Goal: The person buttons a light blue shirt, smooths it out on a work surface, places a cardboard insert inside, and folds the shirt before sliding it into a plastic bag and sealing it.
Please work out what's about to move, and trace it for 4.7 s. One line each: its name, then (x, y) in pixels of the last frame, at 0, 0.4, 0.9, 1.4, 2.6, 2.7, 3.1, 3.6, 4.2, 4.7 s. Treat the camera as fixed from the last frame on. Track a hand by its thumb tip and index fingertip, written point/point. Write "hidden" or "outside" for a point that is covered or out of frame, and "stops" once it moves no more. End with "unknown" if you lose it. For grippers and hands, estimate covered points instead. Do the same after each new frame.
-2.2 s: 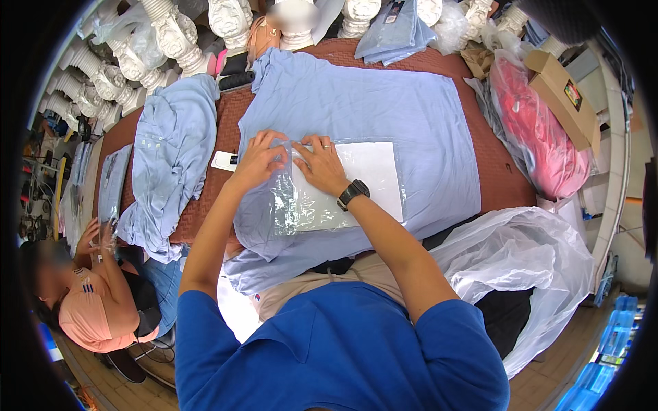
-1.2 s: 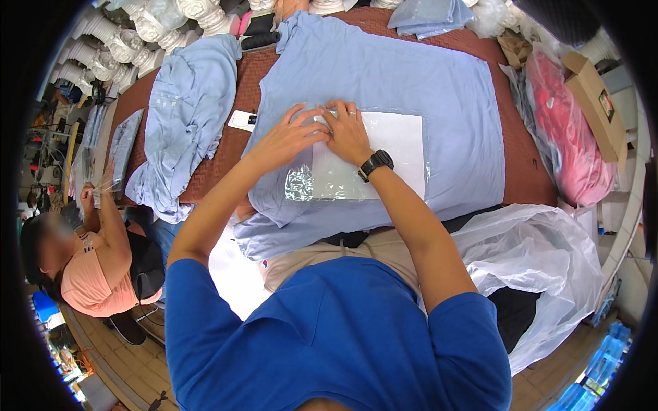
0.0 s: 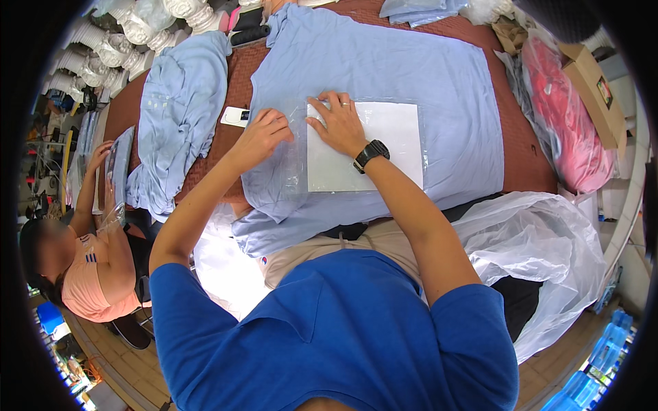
cardboard insert sheet: (368, 140) (368, 140) (368, 140) (368, 140) (356, 156) (359, 154) (413, 147) (473, 301) (374, 191) (335, 146)
clear plastic sleeve bag: (341, 159) (342, 160) (339, 158) (341, 158) (337, 154) (341, 153) (443, 150) (495, 310) (508, 302) (472, 297)
left hand: (280, 142)/(289, 138) (290, 144)/(296, 137) (274, 168)/(277, 159) (282, 177)/(290, 169) (304, 144)/(299, 140) (307, 141)/(303, 138) (281, 110)/(281, 107) (467, 264)/(464, 250) (278, 156)/(281, 146) (265, 143)/(266, 133)
right hand: (310, 120)/(312, 99) (311, 121)/(312, 101) (311, 121)/(312, 101) (310, 121)/(311, 101) (411, 124)/(417, 124) (417, 120)/(423, 120) (553, 110)/(564, 115) (544, 314)/(545, 305) (554, 279)/(557, 271) (548, 259)/(556, 248)

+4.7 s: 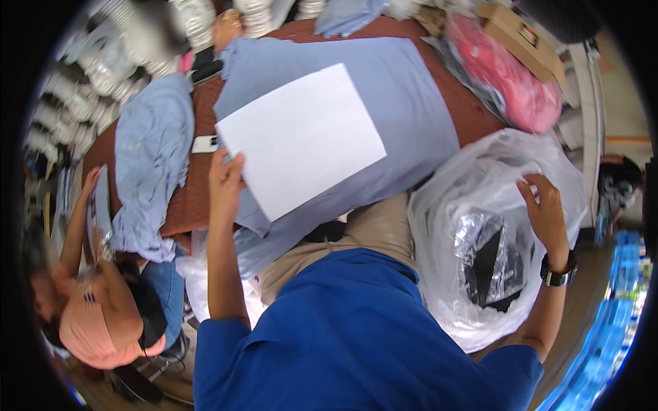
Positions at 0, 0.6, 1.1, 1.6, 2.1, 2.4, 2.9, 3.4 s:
cardboard insert sheet: (300, 139) (272, 70) (277, 111) (280, 128) (279, 131) (268, 140) stops
light blue shirt: (386, 113) (386, 113) (386, 113) (329, 155) (300, 103) stops
left hand: (239, 155)/(238, 148) (209, 108)/(212, 95) (233, 138)/(232, 125) (216, 119)/(220, 112) (219, 147)/(223, 127) (225, 161)/(224, 134) (229, 168)/(227, 139) (229, 167)/(226, 138)
right hand: (521, 184)/(525, 174) (350, 44)/(347, 30) (329, 109)/(330, 93) (328, 125)/(326, 109) (325, 125)/(324, 109) (317, 140)/(315, 122) (312, 144)/(313, 123) (311, 142)/(312, 122)

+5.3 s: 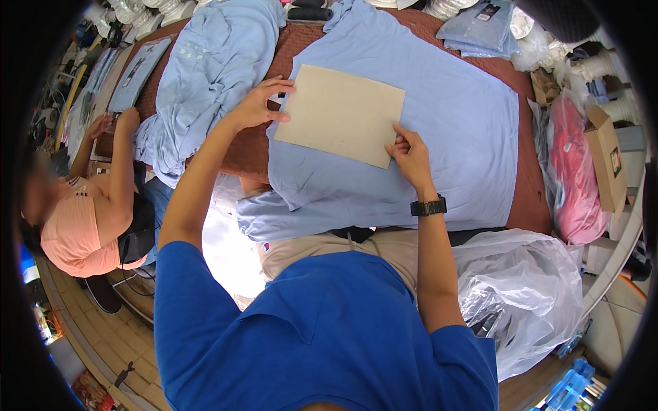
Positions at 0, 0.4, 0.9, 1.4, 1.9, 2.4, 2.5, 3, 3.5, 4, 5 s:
cardboard insert sheet: (341, 115) (342, 115) (342, 114) (343, 112) (342, 111) (343, 111) (342, 111) (342, 111) (342, 109) (322, 71) (322, 71)
light blue shirt: (422, 132) (422, 132) (422, 132) (422, 132) (422, 132) (422, 132) (422, 132) (422, 132) (422, 132) (422, 132) (411, 139)
right hand: (389, 147)/(395, 127) (389, 146)/(396, 126) (389, 145)/(397, 125) (390, 139)/(398, 123) (388, 139)/(397, 122) (387, 138)/(396, 120) (387, 138)/(396, 120) (383, 140)/(396, 119) (351, 132)/(354, 107) (348, 133)/(353, 109) (318, 164)/(317, 164)

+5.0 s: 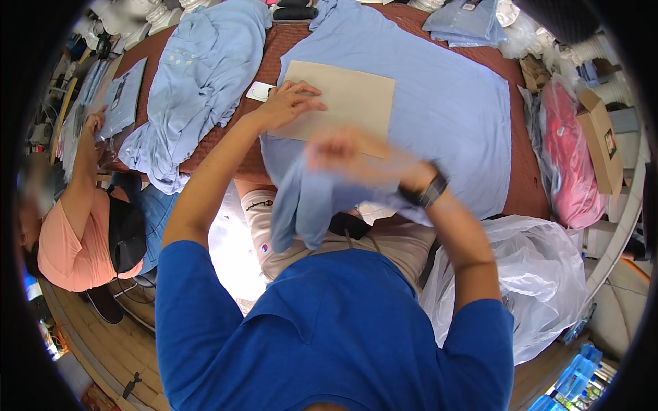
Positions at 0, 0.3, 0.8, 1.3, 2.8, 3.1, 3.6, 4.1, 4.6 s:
light blue shirt: (406, 128) (397, 112) (408, 114) (414, 110) (397, 105) (397, 105) (397, 107) (404, 106) (405, 105)
left hand: (317, 112)/(319, 104) (317, 83)/(316, 90) (314, 109)/(312, 94) (311, 108)/(312, 90) (313, 90)/(313, 73) (309, 93)/(311, 77) (312, 94)/(314, 76) (305, 95)/(313, 76) (305, 97)/(315, 76)
right hand: (314, 159)/(313, 159) (409, 64)/(425, 67) (467, 209)/(469, 208) (500, 170)/(506, 175) (489, 123)/(488, 112) (394, 70)/(394, 59) (387, 9)/(383, 6) (464, 159)/(462, 154) (459, 143)/(457, 139)

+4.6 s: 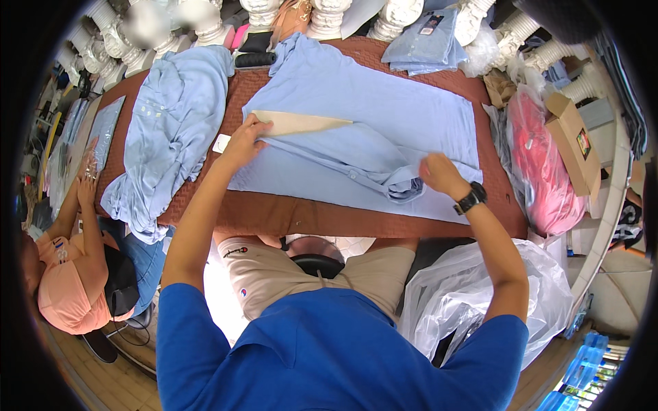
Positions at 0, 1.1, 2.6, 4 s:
light blue shirt: (360, 144) (346, 153) (346, 173) (347, 162)
left hand: (264, 147)/(271, 125) (271, 149)/(269, 128) (256, 139)/(249, 108) (245, 142)/(248, 120)
right hand: (418, 173)/(416, 169) (336, 111)/(330, 96) (342, 170)/(341, 151) (302, 199)/(300, 177)

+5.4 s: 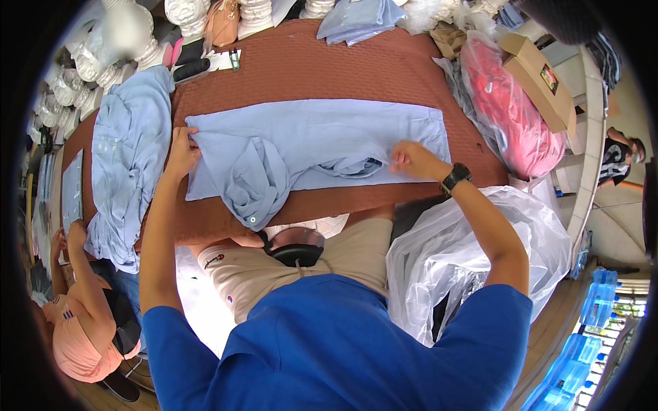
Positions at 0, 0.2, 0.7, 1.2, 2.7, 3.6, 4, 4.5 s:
left hand: (198, 150)/(197, 128) (199, 149)/(197, 128) (200, 147)/(199, 127) (200, 148)/(198, 128) (220, 112)/(219, 99) unknown
right hand: (399, 165)/(402, 158) (437, 158)/(435, 150) (456, 166)/(453, 163) (368, 160)/(365, 156) (344, 96)/(350, 79) (445, 167)/(442, 161) (433, 133)/(436, 119) (388, 113)/(392, 95)

